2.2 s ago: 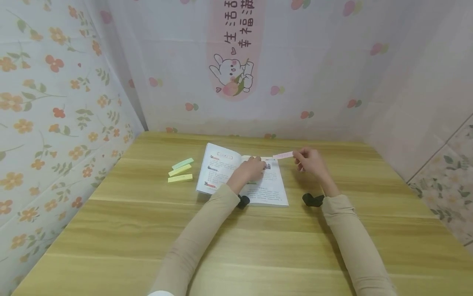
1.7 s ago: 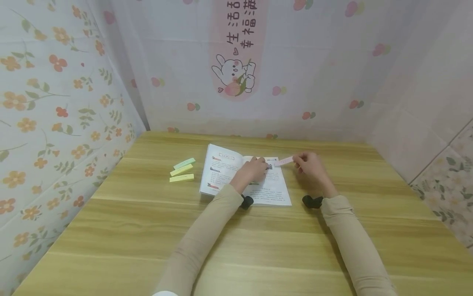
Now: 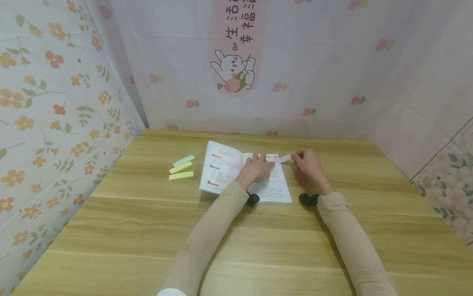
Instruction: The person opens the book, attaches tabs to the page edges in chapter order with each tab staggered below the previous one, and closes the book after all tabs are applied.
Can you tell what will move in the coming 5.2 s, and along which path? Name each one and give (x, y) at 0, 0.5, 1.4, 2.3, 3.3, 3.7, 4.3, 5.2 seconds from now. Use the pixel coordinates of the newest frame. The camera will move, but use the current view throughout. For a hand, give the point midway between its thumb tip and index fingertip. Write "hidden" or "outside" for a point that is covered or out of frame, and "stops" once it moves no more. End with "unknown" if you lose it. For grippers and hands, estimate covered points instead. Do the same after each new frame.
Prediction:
left hand: (274, 167) (274, 166) (275, 166) (274, 166) (273, 169) (272, 168) (268, 166) (259, 167)
right hand: (296, 157) (294, 152) (285, 164) (286, 165) (285, 164) (285, 164) (282, 161) (280, 160)

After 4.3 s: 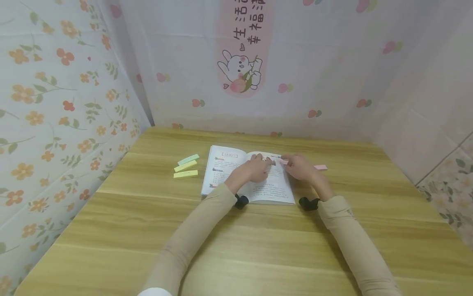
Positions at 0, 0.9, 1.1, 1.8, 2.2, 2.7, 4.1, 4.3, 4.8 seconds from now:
left hand: (273, 167) (264, 168) (263, 168) (253, 170) (248, 174) (245, 180) (243, 184) stops
right hand: (287, 163) (285, 161) (284, 161) (283, 168) (280, 173) (279, 185) (278, 195) stops

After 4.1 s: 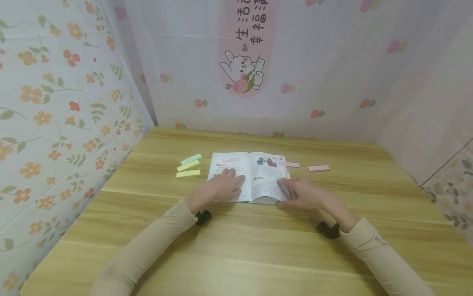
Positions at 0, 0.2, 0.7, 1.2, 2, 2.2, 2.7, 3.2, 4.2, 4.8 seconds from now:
single pink sticky tab: (290, 164) (290, 165) (289, 165) (288, 167) (290, 159) (291, 152) (291, 150) (290, 145) (281, 132) (274, 128)
left hand: (245, 184) (245, 184) (245, 183) (245, 183) (245, 183) (245, 183) (245, 183) (245, 183) (244, 183) (251, 175)
right hand: (280, 194) (278, 193) (280, 194) (280, 192) (284, 186) (284, 186) (284, 187) (286, 177) (285, 167) (281, 165)

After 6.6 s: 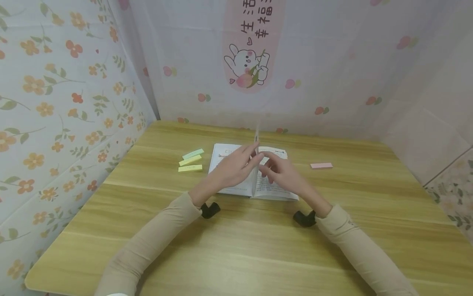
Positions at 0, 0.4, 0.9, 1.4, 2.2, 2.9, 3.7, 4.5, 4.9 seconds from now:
single pink sticky tab: (257, 127) (250, 120) (238, 120) (223, 127) (211, 143) (209, 152) stops
left hand: (264, 149) (258, 147) (246, 151) (232, 155) (225, 173) stops
right hand: (260, 162) (254, 171) (252, 177) (251, 180) (248, 181) (247, 182) (246, 183) (249, 166) (250, 158)

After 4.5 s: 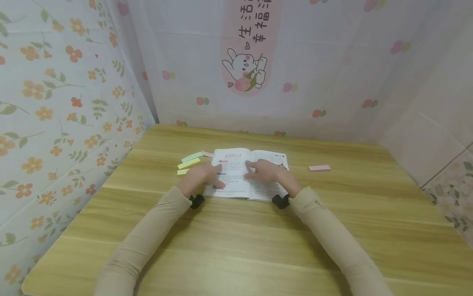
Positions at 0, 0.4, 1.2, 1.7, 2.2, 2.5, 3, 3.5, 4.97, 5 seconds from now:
right hand: (247, 169) (248, 161) (248, 157) (246, 163) (248, 171) (250, 181) (250, 186) (253, 193) stops

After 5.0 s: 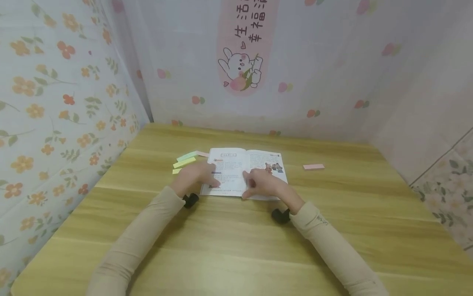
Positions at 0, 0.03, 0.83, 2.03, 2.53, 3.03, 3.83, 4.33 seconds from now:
green sticky tab pad: (187, 156) (187, 156) (187, 156) (189, 156) (186, 153) (185, 149) (204, 142) (226, 146)
left hand: (217, 180) (217, 180) (193, 152) (183, 157) (178, 160) (176, 156) (196, 147) (218, 151)
right hand: (249, 194) (249, 194) (247, 192) (244, 187) (245, 189) (249, 190) (255, 161) (259, 153)

